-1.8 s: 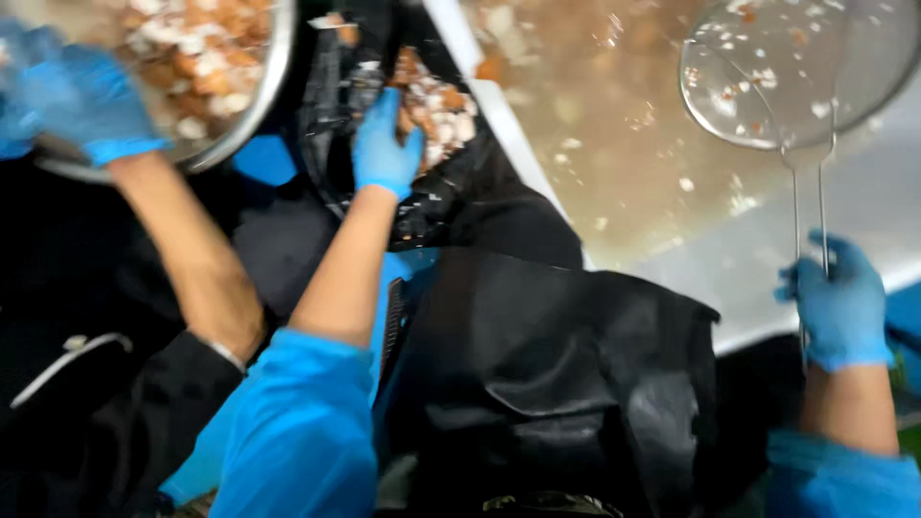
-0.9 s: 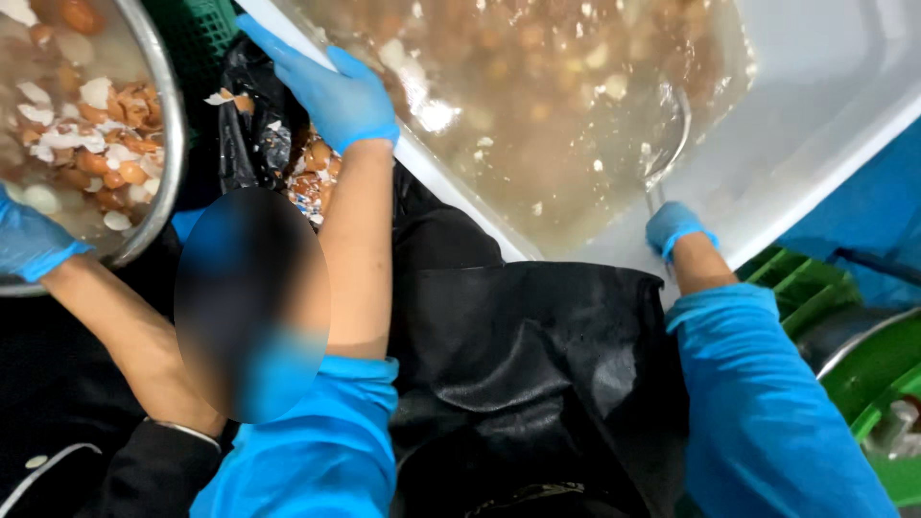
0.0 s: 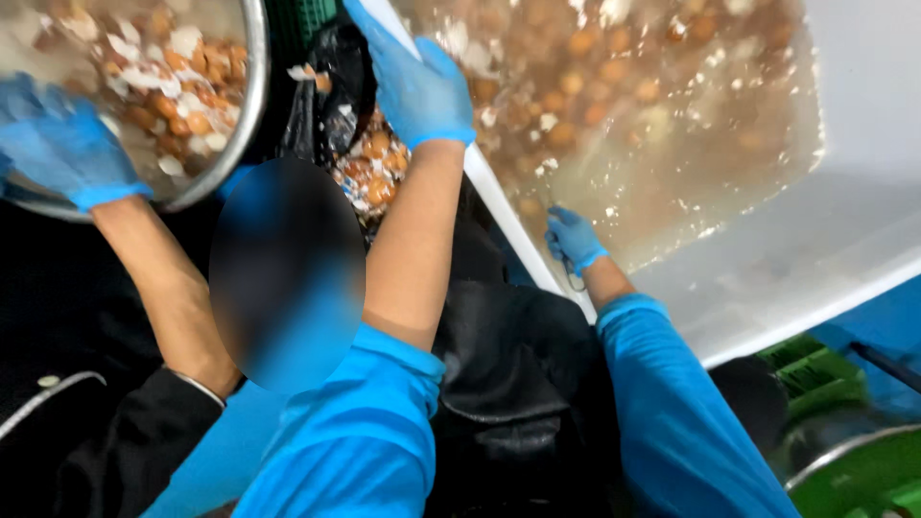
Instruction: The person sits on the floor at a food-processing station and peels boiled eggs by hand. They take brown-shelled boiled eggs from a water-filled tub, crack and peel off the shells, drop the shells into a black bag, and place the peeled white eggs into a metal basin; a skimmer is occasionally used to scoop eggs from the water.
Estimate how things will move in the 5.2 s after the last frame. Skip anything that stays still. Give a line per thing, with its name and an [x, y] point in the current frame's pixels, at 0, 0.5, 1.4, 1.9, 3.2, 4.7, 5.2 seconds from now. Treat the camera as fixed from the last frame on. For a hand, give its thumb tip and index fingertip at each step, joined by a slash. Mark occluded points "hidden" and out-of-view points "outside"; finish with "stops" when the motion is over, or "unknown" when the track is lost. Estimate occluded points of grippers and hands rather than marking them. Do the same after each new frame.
wire mesh skimmer: [547, 190] [535, 121] [573, 133] [559, 120] [572, 172] hidden hidden
boiled egg: hidden hidden hidden hidden [584, 151] [513, 158] [395, 124]
left hand: [422, 38]/[346, 6] [420, 35]/[343, 4] [557, 172]/[562, 162] [577, 171]/[576, 164] [591, 173]/[579, 133] [487, 111]/[493, 79] [374, 131]/[376, 101]
right hand: [540, 209]/[537, 196] [561, 226]/[555, 210] [597, 248]/[592, 232] [592, 255]/[584, 235] [564, 266]/[580, 240] [535, 148]/[508, 171] [389, 139]/[392, 109]

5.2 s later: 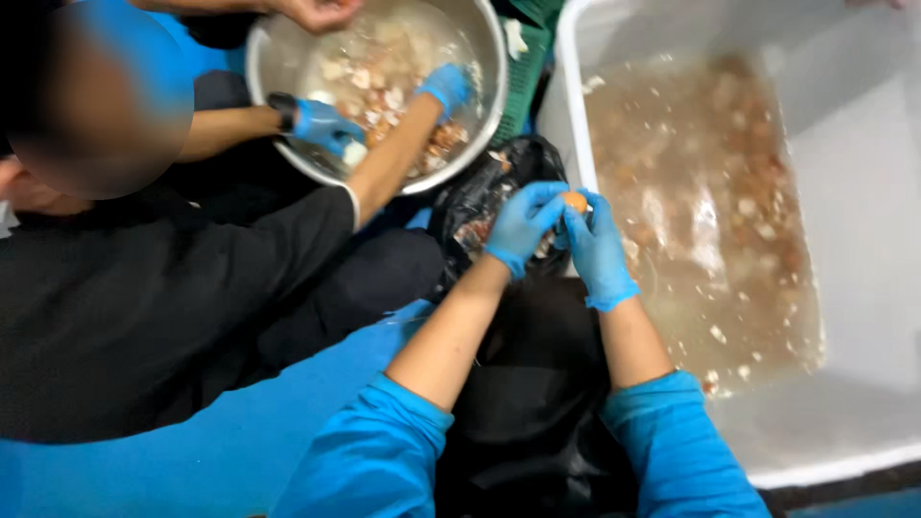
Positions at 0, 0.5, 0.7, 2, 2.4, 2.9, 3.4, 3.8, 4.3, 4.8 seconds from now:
boiled egg: [574, 203] [535, 227] [536, 225] [525, 220] [532, 218] [529, 225] [524, 229] stops
left hand: [562, 201]/[567, 186] [532, 237]/[525, 216] [535, 234]/[528, 208] [523, 231]/[514, 211] [536, 226]/[522, 203] [525, 232]/[518, 209] [517, 233]/[513, 214] [515, 234]/[513, 222] [518, 233]/[516, 219] [507, 230]/[515, 213]
right hand: [569, 209]/[574, 195] [541, 238]/[544, 214] [544, 229]/[545, 208] [539, 221]/[540, 199] [548, 213]/[537, 203] [550, 218]/[544, 215] [540, 228]/[537, 213] [539, 228]/[534, 214] [545, 219]/[541, 211] [542, 228]/[548, 228]

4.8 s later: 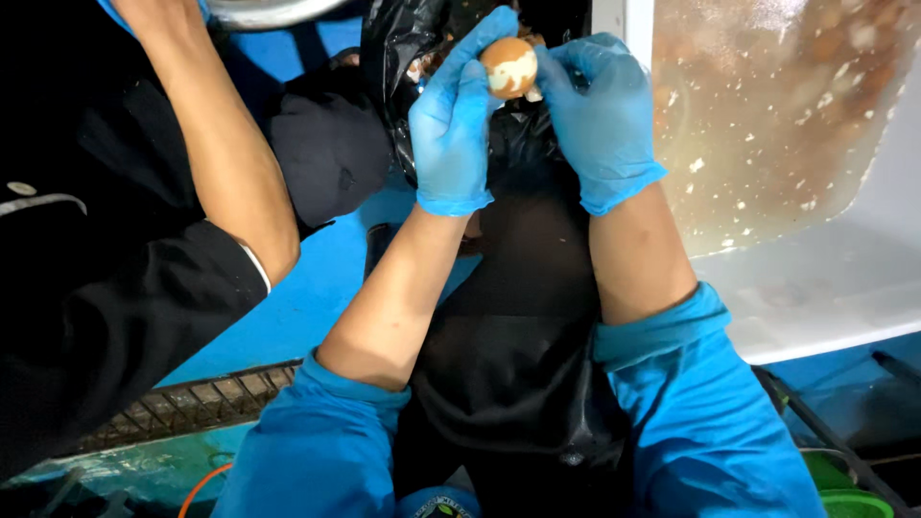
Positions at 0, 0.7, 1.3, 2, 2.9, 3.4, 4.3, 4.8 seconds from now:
boiled egg: [508, 68] [521, 49] [532, 59] [498, 45] [520, 51] [510, 48] [517, 49] [523, 59]
left hand: [479, 68]/[493, 31] [525, 69]/[508, 22] [548, 69]/[521, 16] [495, 64]/[484, 7] [532, 80]/[502, 21] [499, 68]/[487, 14] [519, 69]/[499, 18] [518, 76]/[503, 19]
right hand: [541, 56]/[551, 53] [543, 64]/[544, 15] [560, 62]/[553, 17] [561, 63]/[544, 37] [560, 42]/[552, 4] [564, 48]/[562, 2] [539, 48]/[536, 8] [564, 38]/[555, 14]

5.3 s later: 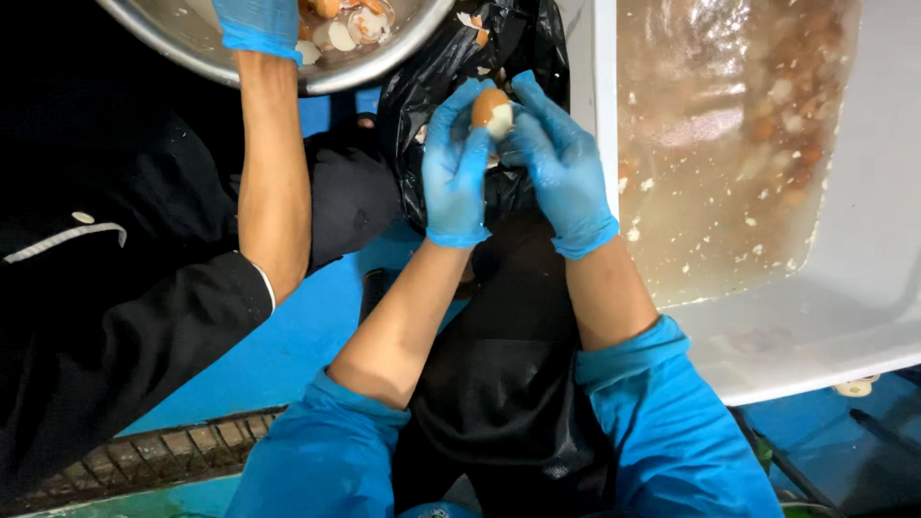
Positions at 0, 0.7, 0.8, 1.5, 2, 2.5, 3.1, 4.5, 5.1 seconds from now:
boiled egg: [492, 114] [507, 119] [508, 121] [496, 118] [510, 134] [514, 135] [504, 142] [505, 136] [486, 126]
left hand: [487, 136]/[475, 86] [509, 136]/[489, 98] [510, 136]/[491, 99] [492, 136]/[479, 90] [504, 140]/[500, 104] [506, 143]/[502, 103] [497, 138]/[497, 111] [503, 150]/[504, 104] [479, 123]/[486, 97]
right hand: [520, 133]/[522, 93] [534, 120]/[530, 93] [537, 116]/[530, 90] [522, 132]/[527, 94] [527, 123]/[525, 98] [541, 117]/[536, 110] [519, 131]/[517, 106] [542, 123]/[538, 106] [550, 111]/[539, 92]

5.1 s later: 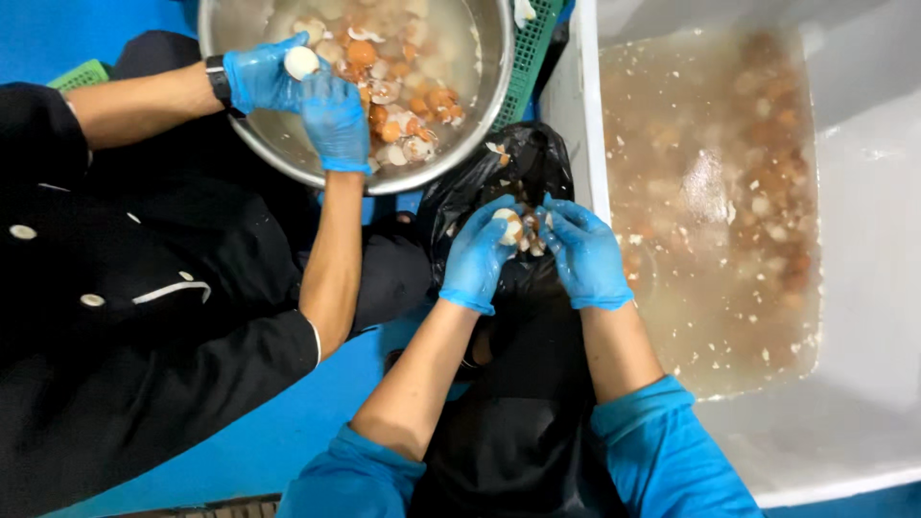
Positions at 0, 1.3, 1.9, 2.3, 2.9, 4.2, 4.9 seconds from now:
boiled egg: [505, 226] [522, 230] [499, 255] [514, 227] [522, 232] [517, 238] [497, 234]
left hand: [499, 223]/[505, 204] [504, 228]/[511, 211] [484, 232]/[499, 219] [501, 235]/[506, 203] [535, 243]/[520, 208] [509, 237]/[517, 210] [491, 229]/[495, 206]
right hand: [557, 216]/[548, 201] [546, 218]/[534, 208] [536, 231]/[530, 219] [513, 243]/[518, 208] [539, 222]/[530, 214] [544, 230]/[540, 214] [527, 241]/[529, 220]

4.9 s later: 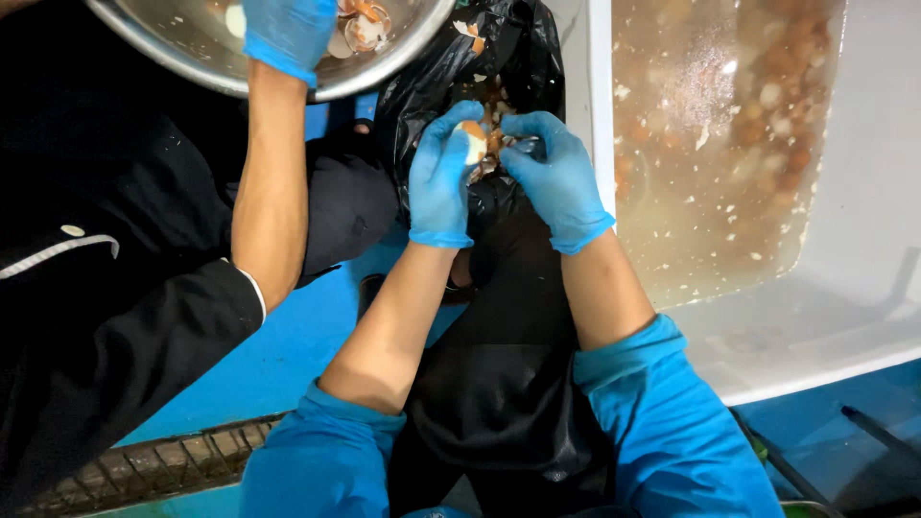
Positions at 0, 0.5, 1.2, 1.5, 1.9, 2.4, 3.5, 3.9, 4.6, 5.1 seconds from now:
boiled egg: [469, 142] [506, 144] [487, 131] [463, 122] [478, 129] [495, 126] [501, 141] [487, 137] [468, 144] [482, 160]
left hand: [462, 136]/[466, 107] [523, 162]/[487, 96] [476, 141]/[482, 99] [458, 139]/[456, 94] [492, 150]/[468, 96] [494, 145]/[481, 98] [480, 138]/[501, 114] [476, 150]/[480, 102] [484, 155]/[466, 86] [506, 165]/[457, 80]
right hand: [506, 150]/[508, 124] [516, 137]/[507, 114] [536, 122]/[526, 102] [518, 145]/[509, 121] [509, 154]/[497, 118] [515, 132]/[503, 107] [523, 127]/[515, 112] [528, 146]/[523, 95] [514, 145]/[503, 104] [494, 153]/[488, 129]

